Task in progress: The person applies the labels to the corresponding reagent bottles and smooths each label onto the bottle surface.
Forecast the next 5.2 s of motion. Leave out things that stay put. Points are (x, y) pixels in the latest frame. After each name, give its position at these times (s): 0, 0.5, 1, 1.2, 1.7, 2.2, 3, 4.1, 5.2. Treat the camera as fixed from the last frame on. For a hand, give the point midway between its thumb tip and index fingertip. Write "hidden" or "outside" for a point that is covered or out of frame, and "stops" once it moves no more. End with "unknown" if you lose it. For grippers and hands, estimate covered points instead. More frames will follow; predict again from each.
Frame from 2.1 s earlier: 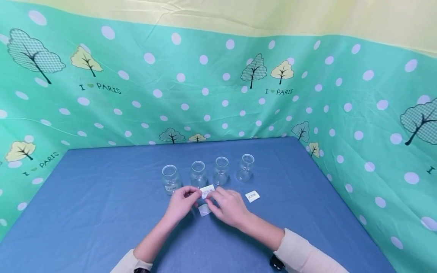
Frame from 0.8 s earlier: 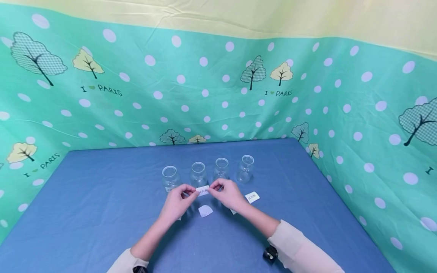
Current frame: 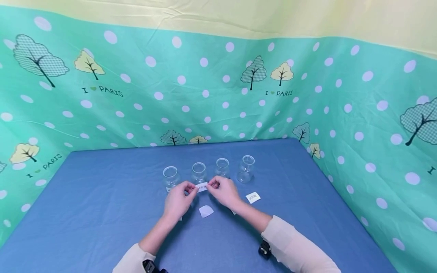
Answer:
left hand: (193, 190) (193, 189) (192, 188) (192, 188) (191, 187) (192, 181) (192, 182) (191, 184) (212, 200)
right hand: (204, 187) (204, 186) (203, 185) (203, 185) (203, 183) (201, 180) (202, 179) (202, 182) (224, 193)

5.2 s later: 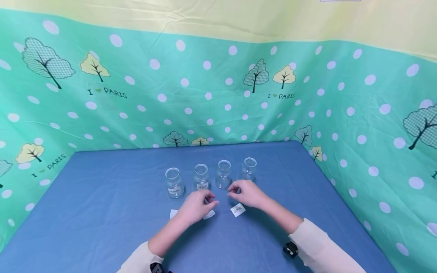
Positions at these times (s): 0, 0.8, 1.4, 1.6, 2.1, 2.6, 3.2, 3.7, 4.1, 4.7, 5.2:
white handwritten label: (238, 209) (238, 209) (238, 208) (237, 208) (236, 200) (232, 198) (230, 196) (229, 198) (228, 199) (228, 198) (230, 194)
left hand: (214, 202) (231, 214) (231, 215) (231, 214) (227, 206) (227, 206) (224, 203) stops
right hand: (226, 195) (238, 210) (238, 210) (239, 210) (237, 202) (233, 201) (229, 200) (225, 201) (224, 201) (225, 200) (231, 196)

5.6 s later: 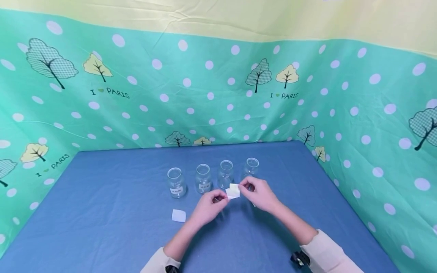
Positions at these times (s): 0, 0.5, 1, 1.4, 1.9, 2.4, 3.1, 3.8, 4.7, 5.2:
white handwritten label: (234, 188) (241, 183) (242, 182) (240, 185) (239, 186) (238, 186) (236, 187) (230, 190) (228, 187) (226, 186)
pale label backing paper: (233, 194) (234, 193) (238, 201) (237, 208) stops
left hand: (226, 202) (227, 202) (233, 208) (231, 216) (227, 219) (226, 219) (222, 207) (224, 195) (221, 189) (217, 187)
right hand: (237, 189) (245, 182) (245, 182) (243, 184) (242, 185) (241, 185) (239, 187) (231, 191) (225, 198) (228, 193)

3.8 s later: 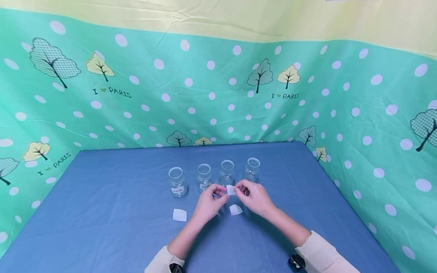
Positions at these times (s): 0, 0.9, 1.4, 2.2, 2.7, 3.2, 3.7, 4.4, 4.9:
white handwritten label: (231, 190) (229, 187) (227, 186) (228, 187) (230, 187) (230, 183) stops
left hand: (225, 195) (222, 189) (218, 187) (221, 188) (221, 188) (222, 185) (222, 184) stops
right hand: (232, 191) (226, 197) (229, 193) (231, 188) (232, 188) (232, 185) stops

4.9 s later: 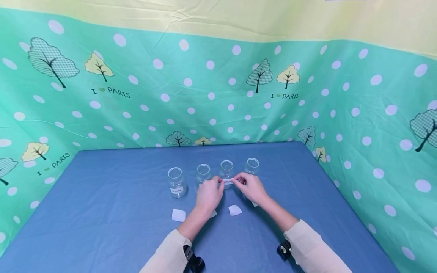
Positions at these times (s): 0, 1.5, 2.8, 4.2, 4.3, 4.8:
left hand: (220, 183) (217, 176) (218, 179) (236, 193) (240, 195) (249, 201)
right hand: (230, 182) (229, 177) (228, 179) (243, 187) (246, 188) (256, 197)

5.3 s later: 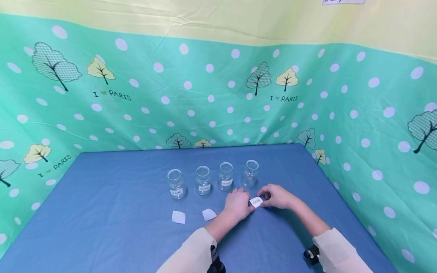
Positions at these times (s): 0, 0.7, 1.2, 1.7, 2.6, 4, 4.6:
white handwritten label with backing: (256, 202) (256, 202) (257, 200) (251, 192) (245, 190) (238, 188) (237, 188)
left hand: (250, 207) (250, 206) (250, 202) (244, 193) (237, 195) (234, 190) (234, 190)
right hand: (258, 202) (257, 203) (257, 203) (252, 197) (239, 194) (234, 190) (235, 189)

